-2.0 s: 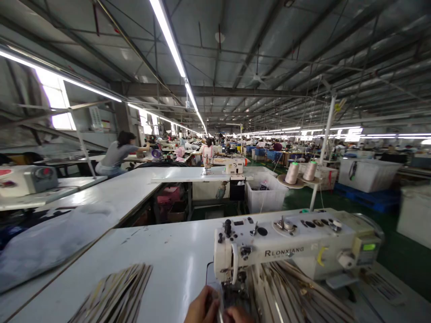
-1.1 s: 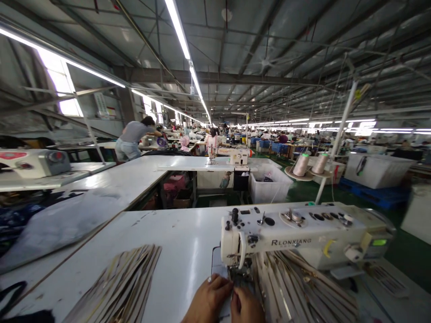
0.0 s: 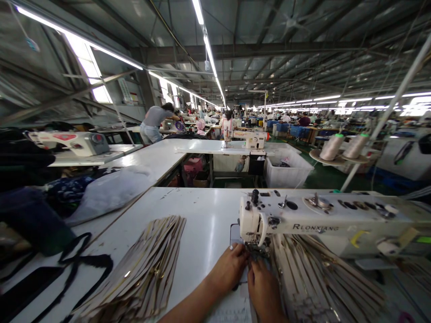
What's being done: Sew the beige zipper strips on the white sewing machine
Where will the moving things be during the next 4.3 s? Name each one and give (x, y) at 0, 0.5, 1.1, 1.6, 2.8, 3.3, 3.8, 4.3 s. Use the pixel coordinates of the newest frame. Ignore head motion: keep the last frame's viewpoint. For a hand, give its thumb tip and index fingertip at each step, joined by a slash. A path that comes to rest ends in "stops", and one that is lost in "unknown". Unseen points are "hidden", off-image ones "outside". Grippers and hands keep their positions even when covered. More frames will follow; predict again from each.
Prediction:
beige zipper strip: (252, 303) (252, 309) (252, 311) (250, 310) (249, 305) (245, 305) (244, 303) (237, 273)
left hand: (250, 261)/(252, 263) (250, 260)/(251, 263) (247, 263)/(252, 260) (248, 262)/(254, 259) (245, 261)/(249, 263) (245, 261)/(250, 262) (244, 260)/(250, 261) (233, 273)/(239, 269)
right hand: (255, 269)/(248, 260) (255, 267)/(248, 259) (254, 267)/(248, 257) (254, 269)/(248, 264) (257, 274)/(248, 268) (253, 265)/(247, 257) (253, 267)/(247, 258) (246, 274)/(237, 263)

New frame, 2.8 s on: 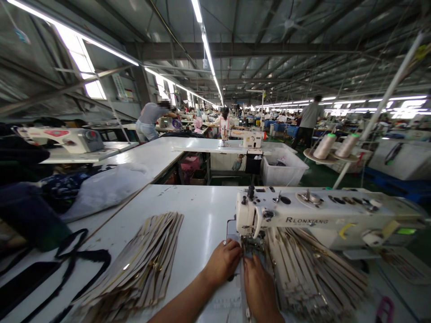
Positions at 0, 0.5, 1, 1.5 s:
beige zipper strip: (244, 294) (240, 294) (239, 293) (233, 265)
left hand: (241, 254)/(244, 256) (241, 254)/(245, 255) (240, 253)/(246, 254) (229, 265)/(235, 262)
right hand: (252, 266)/(243, 261) (248, 258)/(243, 251) (248, 260)/(242, 252) (242, 267)/(233, 257)

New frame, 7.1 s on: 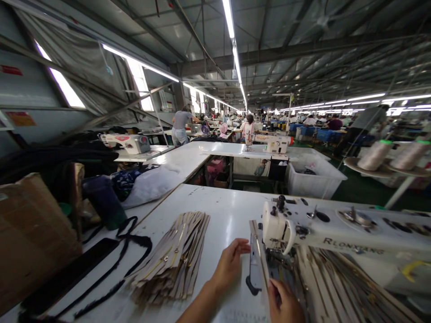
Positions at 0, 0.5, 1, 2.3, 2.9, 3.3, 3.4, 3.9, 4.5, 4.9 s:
beige zipper strip: (261, 267) (263, 273) (264, 275) (268, 265) (270, 268) (270, 267) (271, 270) (272, 280) stops
left hand: (247, 249)/(251, 245) (265, 270)/(272, 270) (266, 271)/(273, 271) (269, 252)/(266, 256) (267, 264)/(266, 257) (266, 268)/(265, 259) (268, 272)/(271, 267) (271, 276)/(274, 275) (269, 284)/(274, 283) (268, 285)/(274, 284)
right hand: (270, 285)/(266, 283) (275, 286)/(267, 280) (277, 298)/(269, 286) (276, 278)/(269, 266) (276, 282)/(269, 270) (277, 281)/(269, 270) (277, 281)/(269, 272) (279, 294)/(272, 291) (281, 297)/(272, 294) (277, 295)/(273, 298)

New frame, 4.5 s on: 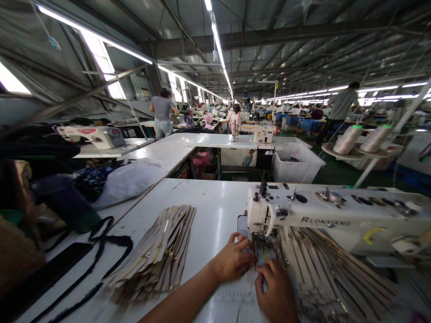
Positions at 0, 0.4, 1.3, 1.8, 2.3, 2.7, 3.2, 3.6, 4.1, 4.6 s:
beige zipper strip: (257, 260) (257, 260) (255, 252) (253, 251) (252, 250) (241, 244) (253, 271) (259, 269) (258, 281) (258, 287)
left hand: (253, 265)/(258, 263) (253, 265)/(258, 264) (253, 261)/(257, 244) (252, 259)/(254, 238) (252, 258)/(253, 237) (251, 285)/(250, 287) (263, 294)/(269, 286) (253, 243)/(249, 244) (252, 250)/(254, 251) (251, 255)/(258, 248)
right hand: (265, 274)/(257, 273) (261, 273)/(258, 276) (258, 260)/(254, 246) (257, 262)/(255, 263) (258, 261)/(255, 262) (267, 256)/(261, 250) (266, 256)/(261, 251) (263, 257)/(259, 249) (258, 256)/(255, 248) (259, 256)/(255, 255)

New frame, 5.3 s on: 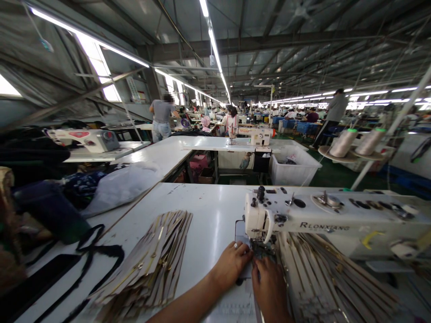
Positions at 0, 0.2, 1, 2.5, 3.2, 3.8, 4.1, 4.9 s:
beige zipper strip: (257, 301) (257, 300) (257, 303) (255, 308) (252, 305) (251, 306) (247, 292) (232, 267)
left hand: (251, 259)/(254, 257) (252, 258)/(255, 255) (251, 257)/(255, 256) (250, 264)/(257, 263) (248, 259)/(252, 258) (248, 259)/(251, 259) (247, 269)/(249, 265) (220, 278)/(224, 280)
right hand: (258, 265)/(253, 261) (258, 264)/(253, 259) (259, 261)/(254, 255) (261, 273)/(255, 269) (259, 264)/(254, 254) (258, 264)/(253, 253) (256, 271)/(248, 266) (251, 276)/(243, 267)

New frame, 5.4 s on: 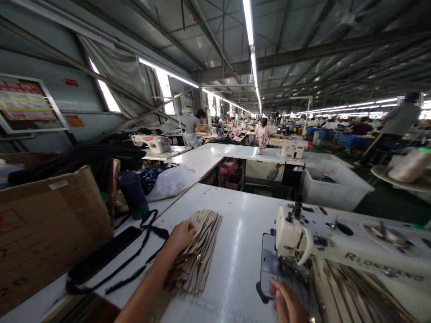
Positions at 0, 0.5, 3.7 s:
left hand: (193, 228)/(193, 230) (200, 233)/(197, 239) (257, 238)/(257, 243)
right hand: (278, 293)/(270, 282) (279, 292)/(269, 282) (278, 296)/(269, 293)

